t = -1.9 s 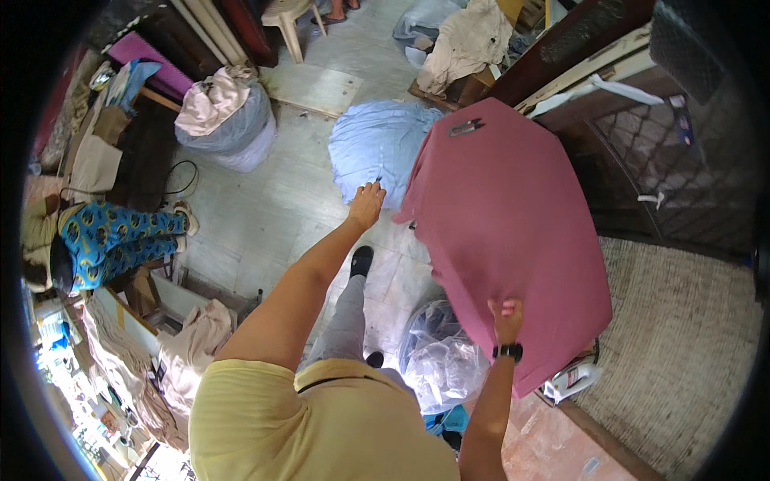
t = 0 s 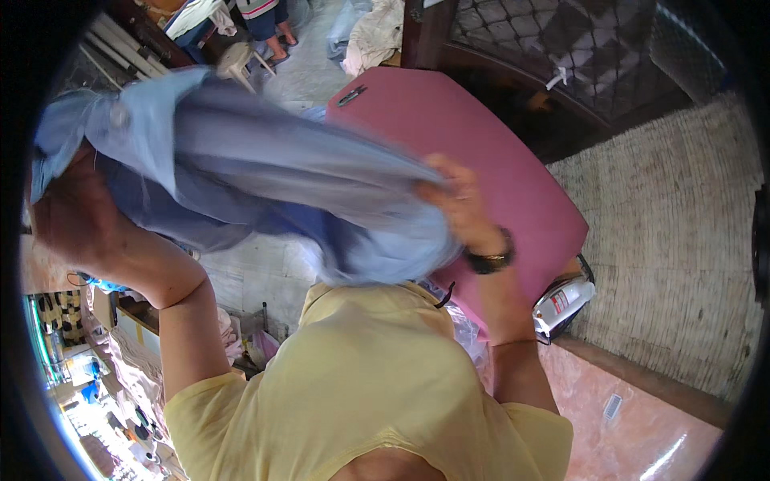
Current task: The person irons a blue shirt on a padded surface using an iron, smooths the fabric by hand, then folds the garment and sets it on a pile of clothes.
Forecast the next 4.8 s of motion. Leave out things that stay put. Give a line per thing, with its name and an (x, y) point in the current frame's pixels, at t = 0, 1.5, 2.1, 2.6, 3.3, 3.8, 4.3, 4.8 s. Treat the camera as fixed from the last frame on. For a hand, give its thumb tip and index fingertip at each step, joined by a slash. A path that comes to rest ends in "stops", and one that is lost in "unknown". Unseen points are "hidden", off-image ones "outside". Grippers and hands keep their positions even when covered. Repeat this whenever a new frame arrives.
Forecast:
light blue buttoned shirt: (277, 174) (453, 190) (453, 190) (461, 178) (458, 158) (396, 25) (276, 24) (462, 179)
right hand: (413, 191)/(413, 181) (493, 293)/(500, 290) (502, 291)/(505, 287) (541, 269)/(544, 257) (649, 195)/(649, 174) unknown

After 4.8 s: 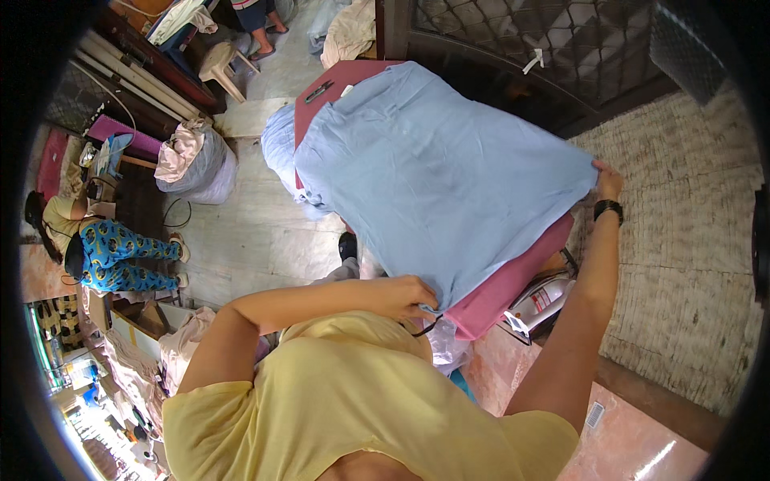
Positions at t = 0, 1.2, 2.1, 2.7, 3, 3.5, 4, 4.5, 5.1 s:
light blue buttoned shirt: (439, 174) (432, 179) (441, 186) (429, 173) (422, 160) (417, 160) (425, 166) (427, 175) (426, 168)
small dark thread snips: (319, 91) (319, 91) (319, 91) (319, 91) (319, 91) (321, 95) (431, 161) (434, 176) (419, 148)
left hand: (427, 322)/(430, 313) (310, 141)/(303, 141) (394, 75)/(398, 70) (341, 128)/(343, 119) (334, 137)/(329, 124) (321, 106)/(314, 101) (405, 154)/(408, 145) (410, 147)/(414, 141) (405, 143)/(409, 141)
right hand: (603, 169)/(598, 161) (483, 314)/(506, 321) (568, 223)/(576, 227) (489, 212)/(500, 204) (468, 210)/(481, 204) (433, 175)/(443, 169) (432, 161)/(428, 164) (426, 176)/(436, 169) (417, 149)/(425, 152)

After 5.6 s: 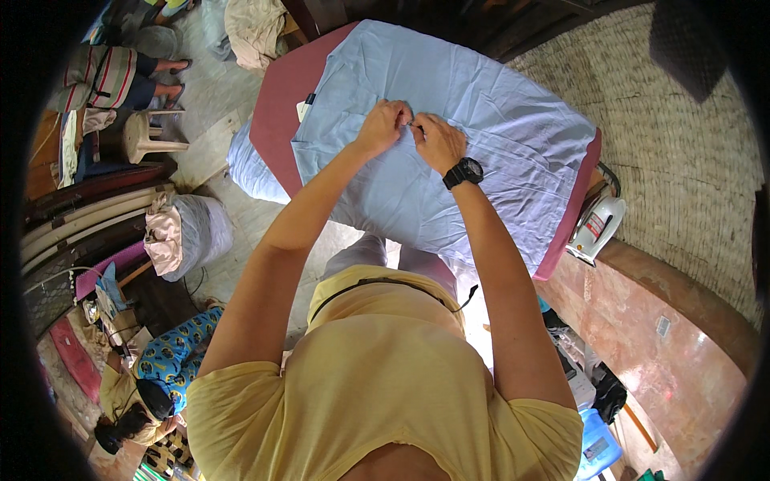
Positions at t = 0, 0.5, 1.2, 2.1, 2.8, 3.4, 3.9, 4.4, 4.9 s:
small dark thread snips: (420, 129) (434, 129) (407, 125) (403, 128) (396, 123) (389, 121) (392, 120) (406, 120) (403, 124)
left hand: (395, 122)/(403, 118) (360, 109)/(367, 96) (384, 120)/(390, 115) (378, 117)/(382, 112) (374, 121)/(379, 113) (375, 121)/(378, 111) (369, 117)/(374, 109) (360, 119)/(359, 107) (253, 155)/(251, 157)
right hand: (418, 128)/(419, 125) (424, 127)/(431, 125) (403, 125)/(408, 123) (394, 129)/(404, 123) (391, 123)/(397, 119) (391, 122)/(394, 118) (391, 120)/(394, 119) (395, 120)/(407, 113) (393, 127)/(405, 117)

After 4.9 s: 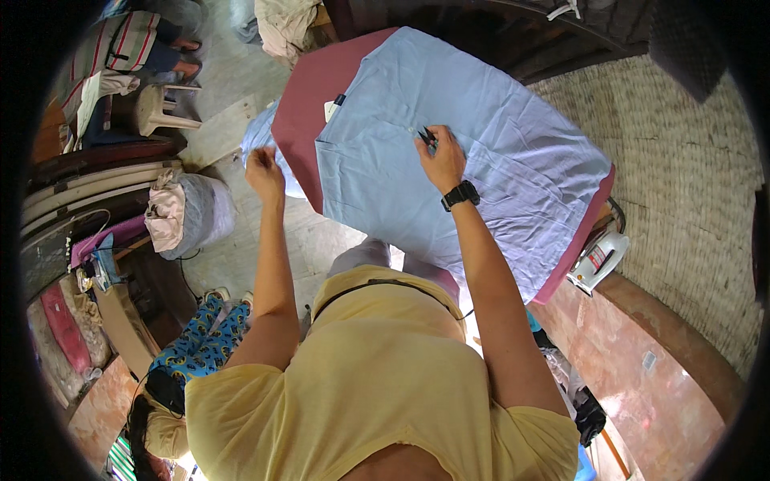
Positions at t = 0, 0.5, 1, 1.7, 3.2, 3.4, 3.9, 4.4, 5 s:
light blue buttoned shirt: (460, 154) (455, 154) (456, 153) (436, 148) (459, 160) (461, 164) (469, 170) (498, 177) (502, 171)
small dark thread snips: (428, 138) (429, 139) (428, 139) (340, 74) (317, 79) stops
left hand: (272, 148)/(268, 150) (336, 116)/(334, 115) (350, 109)/(346, 107) (329, 129)/(325, 130) (321, 153)/(314, 156) (321, 162)/(313, 164) (305, 167)/(294, 162) (454, 140)/(456, 127) (555, 199)/(557, 192)
right hand: (418, 139)/(431, 130) (421, 142)/(431, 130) (419, 142)/(432, 129) (345, 71)/(341, 65) (530, 268)/(546, 277) (530, 277)/(543, 289) (522, 292)/(526, 298) (554, 248)/(564, 251) (562, 219)/(570, 216)

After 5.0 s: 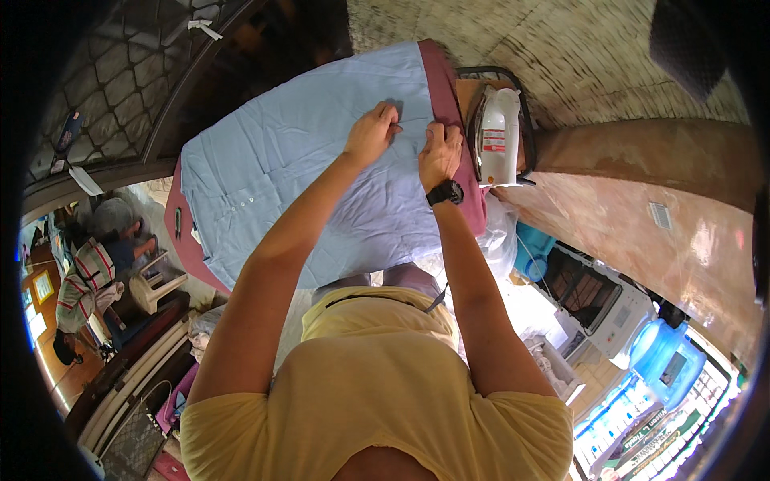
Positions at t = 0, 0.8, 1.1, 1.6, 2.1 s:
left hand: (399, 132)/(394, 125) (398, 163)/(399, 142) (379, 137)/(375, 127) (399, 167)/(397, 139) (404, 182)/(406, 150)
right hand: (430, 140)/(431, 131) (410, 150)/(401, 136) (404, 159)/(392, 144) (403, 161)/(398, 149) (504, 117)/(523, 118)

